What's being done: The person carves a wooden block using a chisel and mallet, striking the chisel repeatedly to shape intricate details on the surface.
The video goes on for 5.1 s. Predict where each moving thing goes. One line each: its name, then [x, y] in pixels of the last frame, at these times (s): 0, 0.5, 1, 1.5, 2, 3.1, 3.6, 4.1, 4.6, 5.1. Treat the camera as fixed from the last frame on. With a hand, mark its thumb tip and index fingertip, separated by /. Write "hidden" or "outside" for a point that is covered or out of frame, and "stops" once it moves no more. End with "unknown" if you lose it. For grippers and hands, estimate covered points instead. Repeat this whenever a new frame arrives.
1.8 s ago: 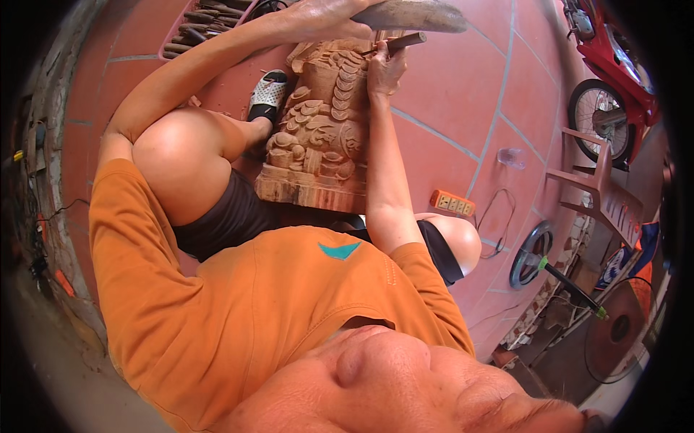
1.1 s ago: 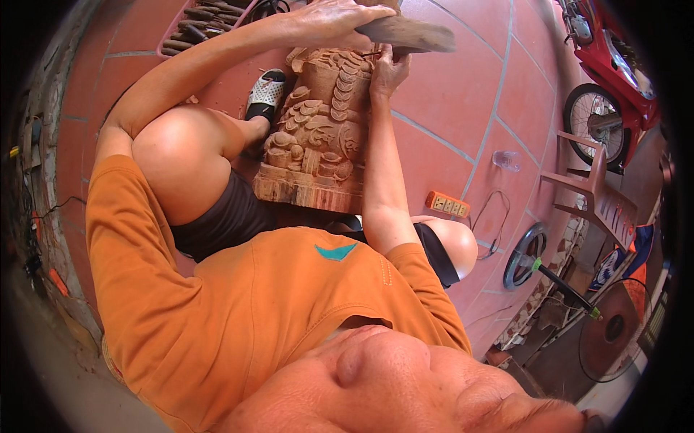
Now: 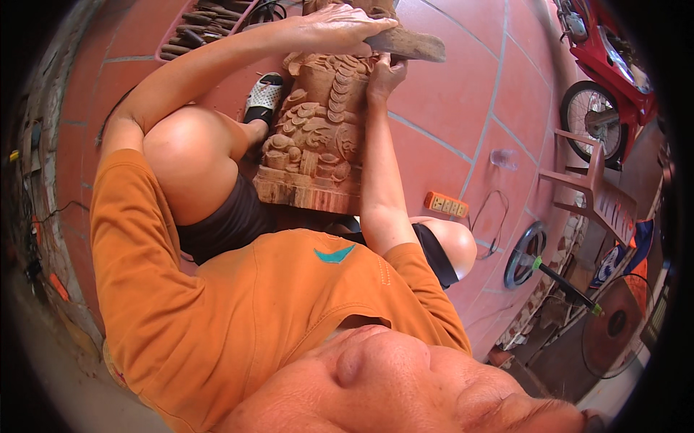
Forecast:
long flat wooden mallet: [380, 40] [371, 34] [380, 37] [382, 40] [363, 20] [343, 20] [325, 17] outside [327, 12] [344, 20]
dark-handled carving chisel: [395, 58] [396, 58] [391, 56] [390, 55] [395, 58] [381, 47] [385, 45] [379, 41] [369, 43] [387, 50]
left hand: [367, 50]/[394, 19] [358, 47]/[380, 12] [370, 51]/[397, 15] [372, 51]/[398, 17] [364, 42]/[371, 9] [344, 38]/outside [317, 41]/outside [319, 20]/outside [336, 33]/outside [346, 44]/[361, 2]
right hand: [383, 45]/[389, 44] [388, 50]/[393, 50] [381, 48]/[385, 47] [378, 47]/[383, 45] [386, 50]/[392, 50] [368, 50]/[377, 46] [374, 49]/[379, 45] [369, 45]/[376, 42] [361, 48]/[368, 39] [374, 48]/[375, 50]

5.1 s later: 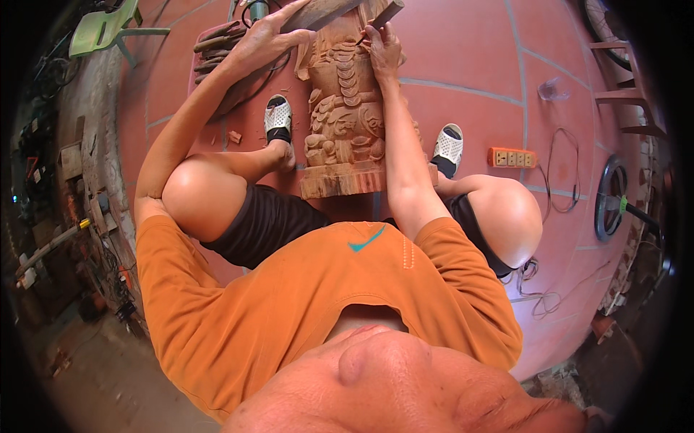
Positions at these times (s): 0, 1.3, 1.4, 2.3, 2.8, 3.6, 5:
dark-handled carving chisel: [377, 23] [374, 26] [372, 24] [370, 26] [376, 24] [361, 27] [353, 23]
left hand: [315, 35]/outside [315, 36]/outside [316, 33]/outside [329, 29]/outside [310, 32]/outside [318, 36]/outside [311, 35]/outside
right hand: [365, 26]/[368, 27] [364, 26]/[366, 28] [361, 27]/[365, 28] [356, 31]/[368, 30] [360, 28]/[368, 29] [348, 29]/[363, 29] [342, 27]/[354, 19]

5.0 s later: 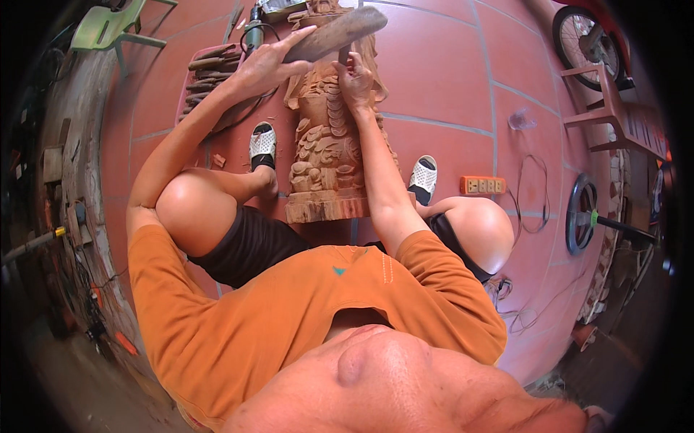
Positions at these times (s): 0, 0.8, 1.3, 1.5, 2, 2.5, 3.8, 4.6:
long flat wooden mallet: [308, 48] [302, 53] [295, 52] [289, 48] [291, 51] [290, 51] [276, 45] [274, 60]
left hand: [310, 67]/[314, 25] [298, 70]/[305, 29] [291, 68]/[297, 25] [287, 64]/[291, 23] [288, 65]/[290, 21] [288, 68]/[291, 26] [285, 55]/[283, 11] [285, 61]/[282, 17]
right hand: [333, 62]/[344, 55] [330, 65]/[342, 56] [331, 66]/[339, 56] [340, 63]/[350, 54] [331, 62]/[340, 51] [330, 63]/[337, 51] [323, 56]/[329, 45] [326, 62]/[331, 50]

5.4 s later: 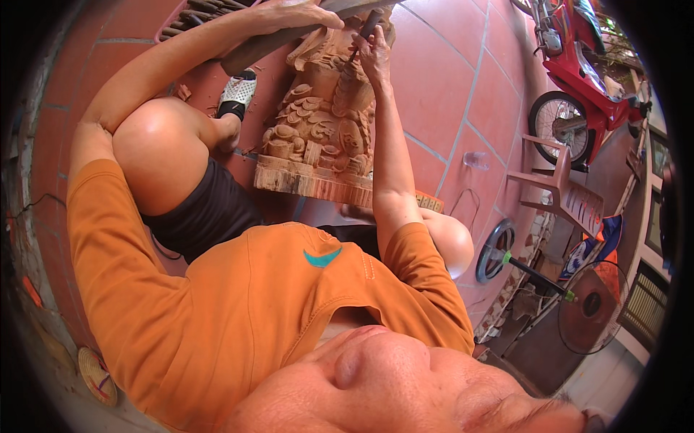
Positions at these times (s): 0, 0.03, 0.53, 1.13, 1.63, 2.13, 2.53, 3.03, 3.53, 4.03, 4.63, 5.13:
long flat wooden mallet: [323, 13] [323, 13] [325, 4] [321, 8] [313, 7] [314, 9] [324, 5] [334, 14] [335, 10] [354, 17] [350, 15] [358, 19]
dark-handled carving chisel: [364, 34] [364, 34] [362, 27] [357, 29] [355, 23] [367, 29] [376, 36] [363, 38] [375, 39] [377, 44] [376, 40] [384, 47]
left hand: [338, 20]/outside [338, 20]/outside [341, 18]/outside [334, 23]/[345, 1] [329, 10]/outside [331, 18]/[338, 1] [343, 19]/[353, 1] [344, 24]/outside [346, 21]/outside [349, 31]/outside [347, 32]/outside [365, 39]/outside
right hand: [354, 35]/[361, 32] [353, 35]/[361, 32] [350, 30]/[358, 26] [347, 30]/[354, 25] [344, 30]/[351, 25] [355, 31]/[362, 28] [365, 35]/[372, 33] [357, 37]/[362, 33] [363, 38]/[369, 34] [366, 42]/[372, 37] [367, 43]/[372, 38] [373, 45]/[379, 42]

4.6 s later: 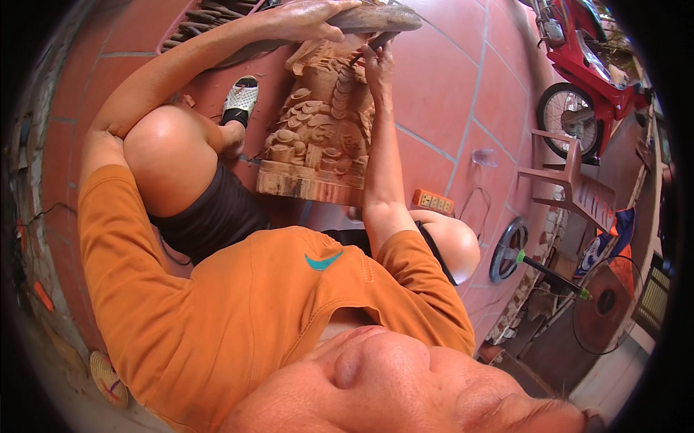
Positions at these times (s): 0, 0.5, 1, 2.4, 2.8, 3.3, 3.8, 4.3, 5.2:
long flat wooden mallet: [340, 21] [348, 23] [351, 22] [340, 13] [342, 11] [360, 29] [359, 32] [362, 37] [369, 34]
dark-handled carving chisel: [373, 44] [381, 50] [372, 48] [385, 57] [375, 52] [369, 52] [369, 54] [364, 53] [380, 56]
left hand: [339, 37]/outside [356, 43]/[368, 1] [356, 41]/[370, 1] [348, 37]/outside [355, 40]/outside [357, 51]/[389, 12] [359, 52]/[392, 14] [352, 51]/[385, 18] [365, 51]/[394, 16]

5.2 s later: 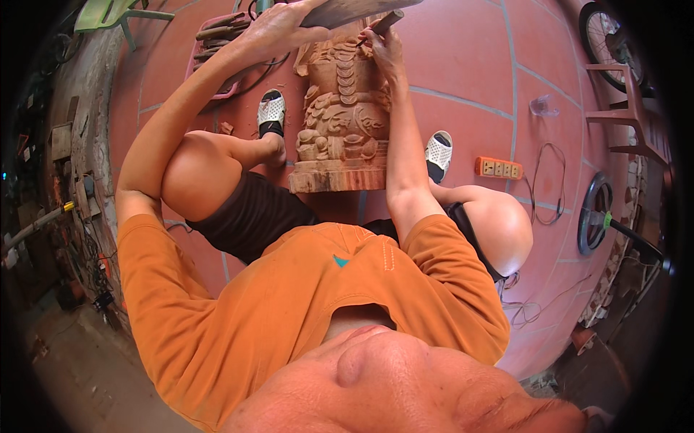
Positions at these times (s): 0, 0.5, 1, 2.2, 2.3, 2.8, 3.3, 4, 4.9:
long flat wooden mallet: [321, 15] [339, 16] [345, 16] [321, 16] [328, 16] [333, 30] [343, 33] [326, 31] [330, 31]
dark-handled carving chisel: [377, 28] [379, 32] [371, 32] [374, 33] [374, 34] [369, 41] [372, 44] [366, 40] [372, 38]
left hand: [326, 33]/outside [350, 32]/outside [351, 31]/outside [330, 34]/outside [339, 33]/outside [331, 44]/[354, 1] [333, 52]/[358, 9] [317, 53]/[309, 31] [318, 49]/[305, 33]

